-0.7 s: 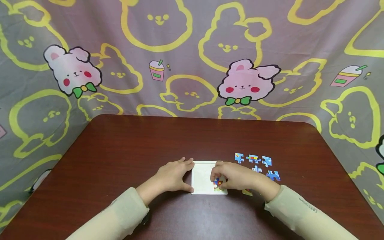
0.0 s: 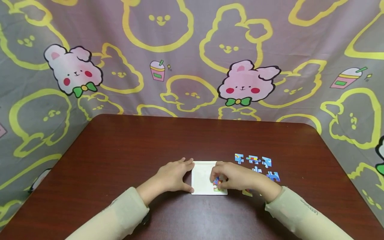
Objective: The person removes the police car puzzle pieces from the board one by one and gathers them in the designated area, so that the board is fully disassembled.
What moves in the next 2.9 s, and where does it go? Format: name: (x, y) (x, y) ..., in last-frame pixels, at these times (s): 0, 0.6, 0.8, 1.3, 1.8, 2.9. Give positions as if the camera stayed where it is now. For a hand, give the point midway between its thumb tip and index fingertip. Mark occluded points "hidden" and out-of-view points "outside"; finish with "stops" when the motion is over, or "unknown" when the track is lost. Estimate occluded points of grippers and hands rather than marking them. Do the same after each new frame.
blue and yellow corner puzzle piece: (218, 185) (218, 184) (220, 182) (235, 179) (255, 179) (283, 190)
right hand: (215, 187) (215, 184) (217, 181) (232, 178) (253, 177) (281, 187)

